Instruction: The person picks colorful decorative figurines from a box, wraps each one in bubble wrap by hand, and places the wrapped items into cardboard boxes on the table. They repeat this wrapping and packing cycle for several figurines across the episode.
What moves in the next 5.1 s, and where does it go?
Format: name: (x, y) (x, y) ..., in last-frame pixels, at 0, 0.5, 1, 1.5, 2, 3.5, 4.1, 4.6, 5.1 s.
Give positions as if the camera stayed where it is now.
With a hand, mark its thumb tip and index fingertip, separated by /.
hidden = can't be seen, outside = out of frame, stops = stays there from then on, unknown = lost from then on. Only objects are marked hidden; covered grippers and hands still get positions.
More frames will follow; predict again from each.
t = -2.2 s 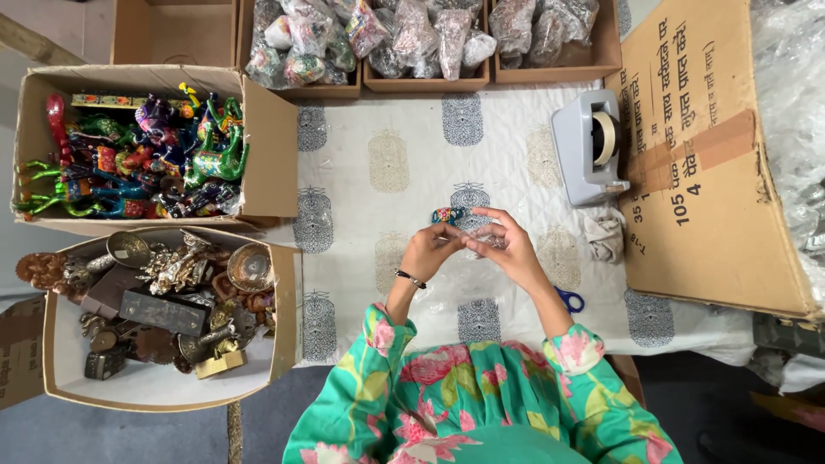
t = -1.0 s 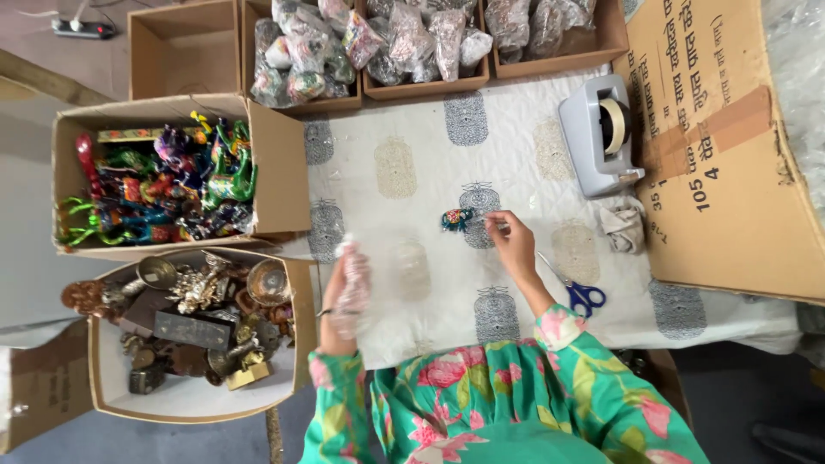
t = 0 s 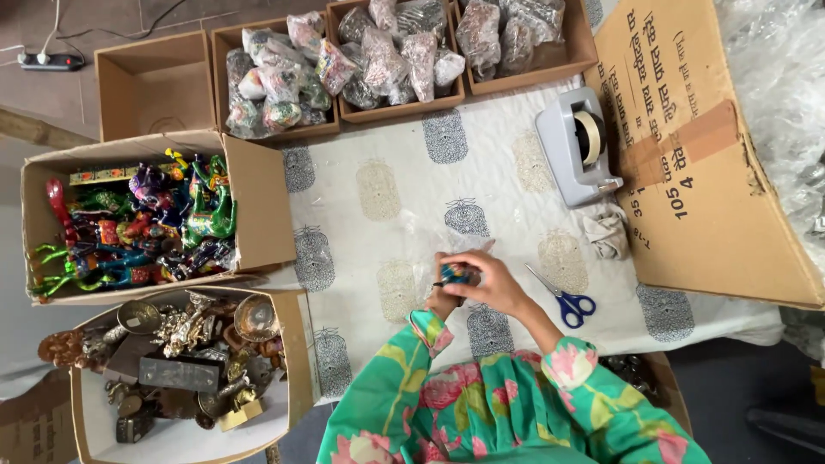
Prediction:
small teal painted elephant figurine: (456, 273) (477, 229) (457, 258) (458, 257) (460, 259) (465, 265) (469, 258) (462, 258) (462, 259)
clear bubble wrap sheet: (445, 251) (455, 249) (449, 251) (454, 249) (450, 249) (461, 250) (465, 236) stops
left hand: (465, 269)/(458, 261) (487, 310)/(483, 276) (488, 339)/(490, 299) (486, 342)/(488, 298) (467, 316)/(467, 299) (459, 269)/(452, 262) (468, 276)/(463, 256) (457, 283)/(457, 257) (458, 274)/(459, 253)
right hand: (450, 285)/(449, 256) (463, 242)/(466, 222) (453, 270)/(449, 248) (453, 268)/(454, 243) (463, 280)/(458, 246) (466, 264)/(474, 262) (468, 252)/(472, 250) (483, 240)/(477, 229) (468, 273)/(460, 244)

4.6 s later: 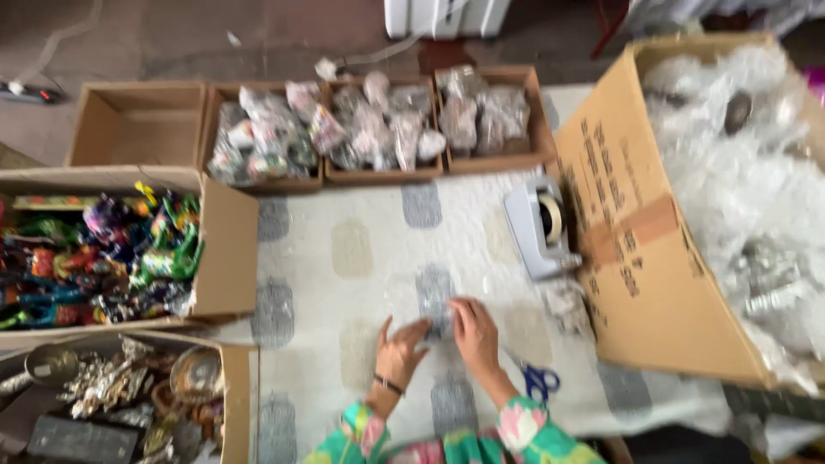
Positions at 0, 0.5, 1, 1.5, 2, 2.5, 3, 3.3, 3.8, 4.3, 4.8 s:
left hand: (429, 355)/(430, 327) (430, 346)/(432, 324) (432, 347)/(434, 313) (415, 347)/(414, 315) (388, 335)/(381, 325) (440, 350)/(442, 314) (436, 344)/(439, 307) (430, 339)/(430, 303) (433, 342)/(434, 314) (431, 330)/(433, 308) (429, 335)/(421, 320)
right hand: (457, 312)/(452, 300) (440, 345)/(435, 314) (446, 341)/(449, 321) (448, 342)/(459, 327) (449, 341)/(464, 326) (456, 327)/(465, 325) (441, 347)/(443, 313) (447, 348)/(449, 312) (452, 343)/(451, 314) (454, 332)/(454, 304) (455, 334)/(456, 318)

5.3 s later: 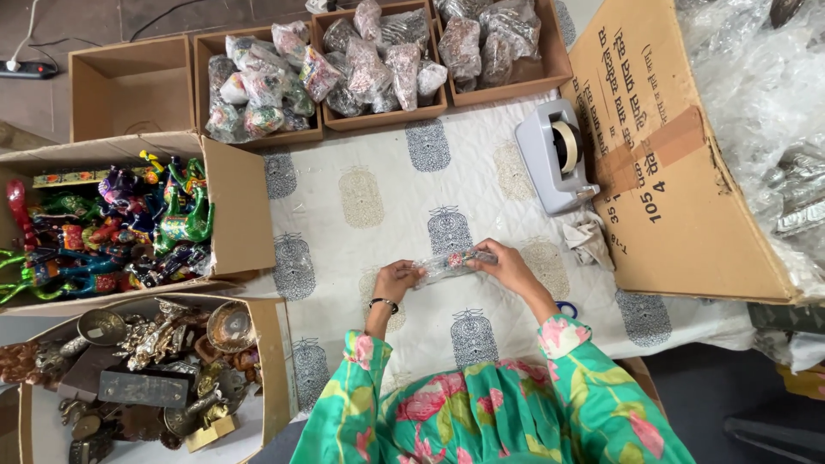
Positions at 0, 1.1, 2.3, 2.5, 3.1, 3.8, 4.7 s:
small teal painted elephant figurine: (455, 262) (461, 263) (456, 259) (460, 254) (459, 255) (453, 265) (443, 273)
clear bubble wrap sheet: (450, 264) (462, 262) (453, 260) (453, 259) (453, 260) (454, 261) (441, 280)
left hand: (422, 271)/(418, 267) (457, 285)/(453, 252) (447, 275)/(451, 269) (455, 287)/(440, 265) (424, 290)/(425, 261) (450, 307)/(462, 296) (420, 254)/(419, 243)
right hand: (467, 265)/(475, 251) (471, 259)/(485, 233) (461, 254)/(458, 252) (463, 248)/(463, 249) (464, 243)/(464, 250) (458, 253)/(456, 259) (441, 283)/(448, 259)

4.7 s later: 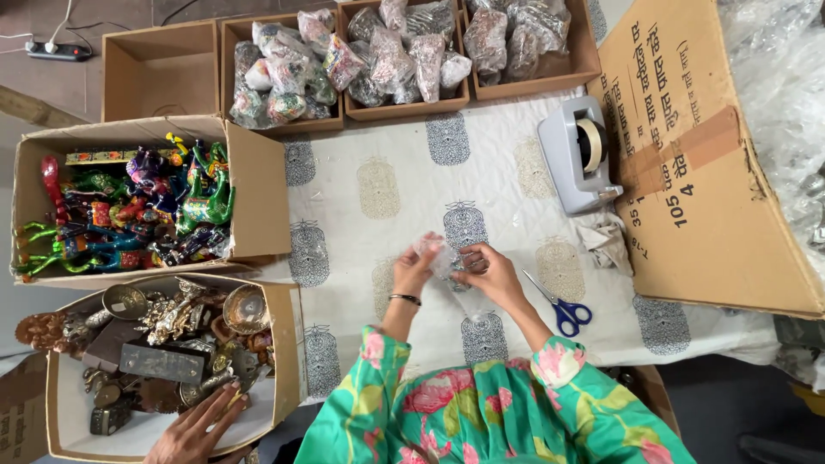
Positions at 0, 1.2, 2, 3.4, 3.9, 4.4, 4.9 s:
clear bubble wrap sheet: (454, 273) (451, 266) (451, 266) (448, 265) (449, 266) (448, 258) (445, 257)
left hand: (434, 246)/(433, 235) (430, 251)/(422, 247) (427, 268)/(419, 258) (443, 253)/(443, 258) (455, 267)/(448, 268) (441, 247)/(441, 247) (439, 243)/(434, 249)
right hand: (454, 277)/(462, 253) (457, 276)/(467, 254) (456, 277)/(464, 259) (462, 274)/(465, 257) (462, 276)/(464, 261) (520, 259)/(525, 247) (623, 206)/(632, 196)

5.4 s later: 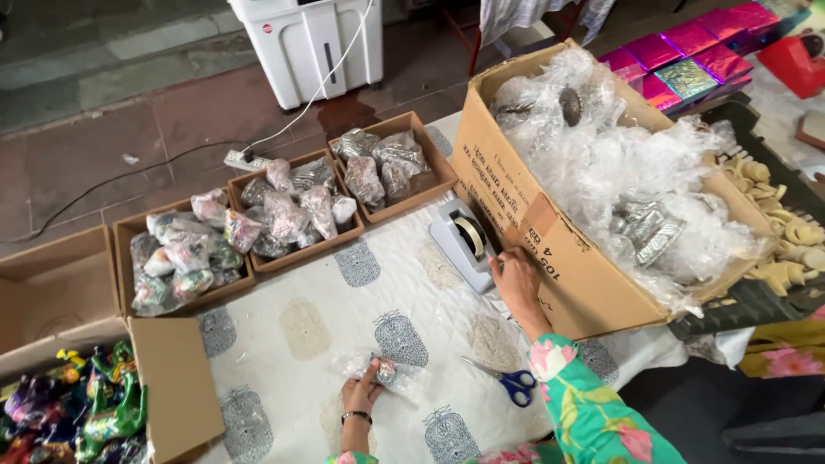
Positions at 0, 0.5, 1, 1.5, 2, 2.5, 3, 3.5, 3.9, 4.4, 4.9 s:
strip of clear tape: hidden (491, 255) (496, 260) (499, 264) (501, 270) (504, 270) (478, 310) (376, 367) (375, 367) (391, 360) (380, 370)
right hand: (490, 258)/(500, 259) (491, 256)/(494, 253) (495, 263)/(506, 262) (497, 266)/(509, 269) (497, 276)/(511, 277) (498, 275)/(513, 276) (474, 313)/(483, 306) (382, 367)/(382, 356) (380, 375)/(380, 360) (396, 361)/(398, 348) (382, 394)/(380, 368)

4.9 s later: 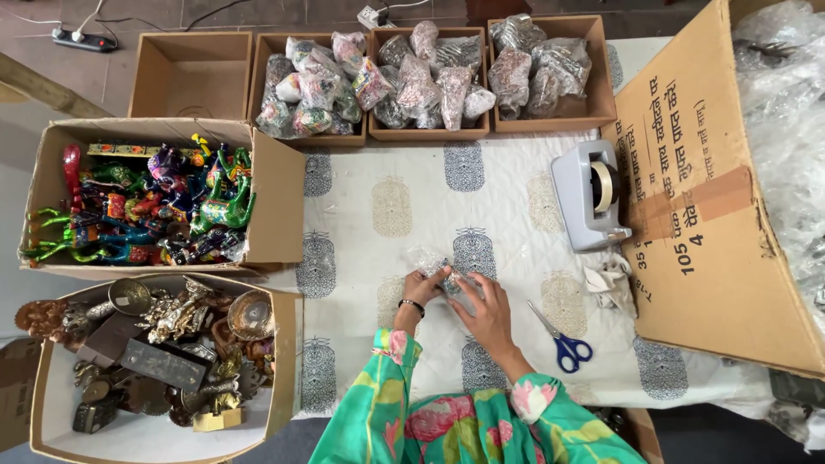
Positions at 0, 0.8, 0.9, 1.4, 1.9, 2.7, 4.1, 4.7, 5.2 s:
clear bubble wrap sheet: (447, 278) (450, 280) (450, 278) (454, 280) (458, 293) stops
left hand: (447, 268)/(443, 269) (448, 270)/(446, 270) (447, 270)/(445, 270) (448, 271)/(446, 272) (446, 266)/(450, 267) (450, 278)/(451, 262) (426, 265)/(428, 264) (431, 267)/(422, 266) (438, 268)/(433, 271)

